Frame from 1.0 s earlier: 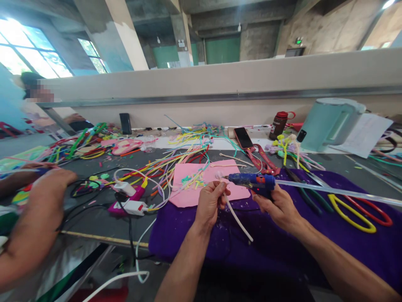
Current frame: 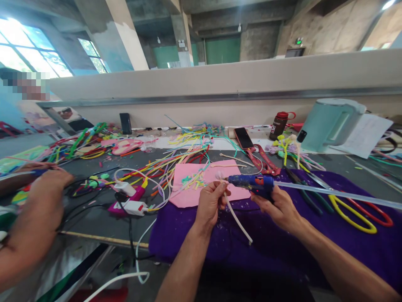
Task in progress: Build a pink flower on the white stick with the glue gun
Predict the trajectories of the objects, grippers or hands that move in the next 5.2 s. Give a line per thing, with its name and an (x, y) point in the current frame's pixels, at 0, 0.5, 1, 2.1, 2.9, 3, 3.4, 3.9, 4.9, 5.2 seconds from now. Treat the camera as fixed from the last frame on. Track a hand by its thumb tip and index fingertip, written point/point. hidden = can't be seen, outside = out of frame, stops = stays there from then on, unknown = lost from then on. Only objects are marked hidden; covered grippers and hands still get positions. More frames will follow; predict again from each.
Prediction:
blue hot glue gun: (255, 183) (259, 181) (249, 179) (246, 182) stops
white stick with pink flower: (232, 212) (232, 212) (234, 228) (231, 229) (222, 232) (222, 232) (223, 233) (223, 233) (238, 225) (242, 222)
left hand: (226, 183)/(227, 189) (226, 184)/(227, 190) (239, 193)/(238, 204) (248, 202)/(249, 211) (251, 209)/(250, 217) (251, 208)/(250, 216) (251, 208)/(250, 217) (251, 208)/(250, 216) (237, 189)/(243, 194) (240, 191)/(244, 192)
right hand: (256, 198)/(256, 195) (259, 194)/(257, 194) (249, 185)/(256, 191) (262, 191)/(258, 192) (259, 203)/(254, 204) (259, 202)/(255, 204) (258, 203)/(254, 204) (256, 202)/(253, 204) (239, 202)/(238, 211) (240, 201)/(241, 209)

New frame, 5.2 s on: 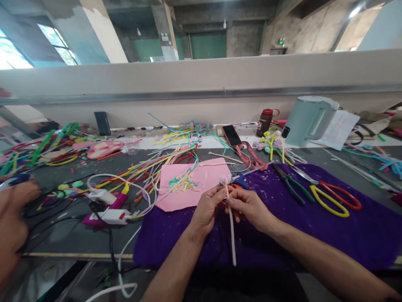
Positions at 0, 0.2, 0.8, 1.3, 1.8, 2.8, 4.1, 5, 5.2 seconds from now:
white stick with pink flower: (231, 221) (230, 219) (229, 221) (221, 230) (191, 242) (190, 241) (241, 218) stops
small pink petal piece: hidden hidden hidden (203, 178) (203, 178) hidden (238, 185) stops
left hand: (228, 190)/(233, 191) (229, 193)/(232, 195) (229, 194)/(232, 196) (226, 208)/(226, 214) (190, 216)/(193, 223) (190, 219)/(193, 228) (241, 189)/(238, 195) (232, 187)/(231, 189) (234, 188)/(233, 190)
right hand: (228, 200)/(230, 209) (226, 201)/(229, 210) (229, 205)/(232, 213) (235, 183)/(237, 183) (205, 179)/(204, 181) (205, 179)/(204, 179) (244, 191)/(240, 191) (238, 188)/(237, 187) (239, 189)/(238, 188)

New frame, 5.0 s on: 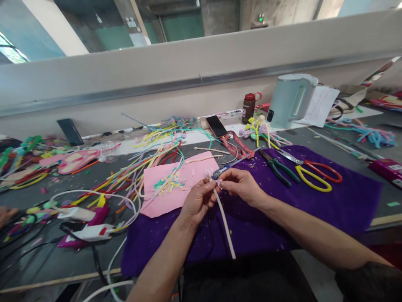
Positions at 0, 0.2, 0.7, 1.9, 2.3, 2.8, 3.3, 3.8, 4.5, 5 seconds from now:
blue hot glue gun: (219, 174) (219, 174) (219, 174) (219, 174) (219, 174) (219, 174) (219, 174) (220, 175) (223, 172) (238, 149)
white stick with pink flower: (223, 214) (224, 216) (219, 216) (221, 218) (217, 221) (213, 225) (214, 226) (194, 206) (200, 208) (202, 208)
small pink petal piece: (218, 182) (219, 184) (220, 185) (219, 191) (218, 190) (219, 187) hidden hidden hidden hidden
left hand: (216, 183)/(215, 185) (218, 184)/(218, 186) (217, 183)/(218, 190) (218, 186)/(218, 190) (217, 185)/(218, 193) (218, 188)/(218, 194) (221, 191)/(220, 196) (185, 175)/(186, 180) (192, 176)/(194, 183) (194, 177)/(196, 184)
right hand: (221, 184)/(220, 183) (221, 185)/(221, 184) (223, 181)/(222, 183) (223, 187)/(222, 190) (222, 190)/(220, 191) (225, 191)/(223, 192) (225, 193)/(226, 197) (223, 170)/(224, 173) (228, 181)/(233, 177) (234, 161)/(233, 161)

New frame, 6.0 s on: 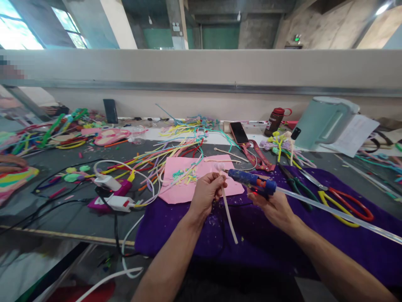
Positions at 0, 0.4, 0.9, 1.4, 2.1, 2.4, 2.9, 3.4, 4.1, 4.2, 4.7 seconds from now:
blue hot glue gun: (254, 181) (253, 181) (253, 181) (252, 182) (252, 182) (253, 182) (260, 167) (240, 187) stops
white stick with pink flower: (226, 206) (225, 206) (226, 206) (226, 207) (225, 206) (226, 207) (225, 207) (226, 224) (227, 223) (224, 222) (214, 223)
left hand: (226, 177)/(224, 183) (226, 177)/(225, 184) (227, 177)/(226, 184) (226, 177)/(225, 184) (226, 177)/(225, 183) (226, 177)/(225, 183) (225, 177)/(223, 184) (237, 189)/(236, 195) (241, 191)/(238, 199) (242, 191)/(238, 200) (243, 199)/(241, 207)
right hand: (250, 194)/(248, 184) (250, 194)/(247, 185) (249, 194)/(247, 187) (249, 194)/(246, 181) (249, 195)/(246, 182) (249, 194)/(247, 182) (258, 174)/(254, 186) (249, 186)/(249, 184) (250, 194)/(247, 195) (255, 189)/(252, 191) (256, 189)/(255, 193)

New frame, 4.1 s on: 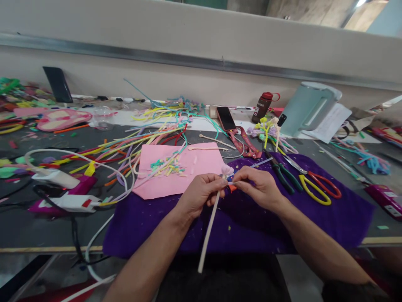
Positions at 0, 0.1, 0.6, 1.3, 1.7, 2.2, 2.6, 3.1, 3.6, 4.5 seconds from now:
white stick with pink flower: (212, 217) (209, 217) (198, 218) (199, 219) (200, 220) (197, 220) (197, 220) (197, 215) (213, 205) (217, 213)
left hand: (228, 181)/(225, 190) (229, 181)/(225, 191) (230, 190)/(228, 198) (230, 193)/(227, 199) (231, 193)/(227, 200) (230, 193)/(227, 200) (229, 193)/(228, 200) (228, 186)/(226, 195) (226, 182)/(221, 186) (225, 178)/(220, 187)
right hand: (237, 184)/(234, 185) (242, 178)/(239, 180) (244, 179)/(243, 182) (240, 184)/(237, 187) (240, 184)/(237, 187) (241, 183)/(236, 185) (241, 183)/(237, 185) (248, 175)/(238, 170) (237, 178)/(232, 180) (235, 185)/(227, 178)

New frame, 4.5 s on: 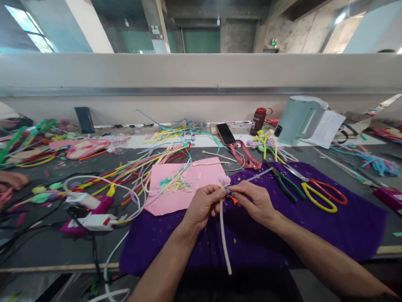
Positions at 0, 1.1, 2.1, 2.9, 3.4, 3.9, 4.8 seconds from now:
white stick with pink flower: (222, 224) (225, 215) (234, 219) (234, 220) (235, 220) (236, 220) (238, 215)
left hand: (227, 191)/(223, 199) (226, 189)/(225, 192) (230, 197)/(229, 192) (229, 197)/(230, 194) (229, 196)/(230, 192) (229, 198)/(230, 191) (225, 193)/(227, 188)
right hand: (236, 196)/(228, 191) (231, 200)/(230, 204) (228, 204)/(230, 211) (227, 205)/(231, 215) (228, 204)/(230, 214) (229, 203)/(230, 213) (232, 198)/(230, 206)

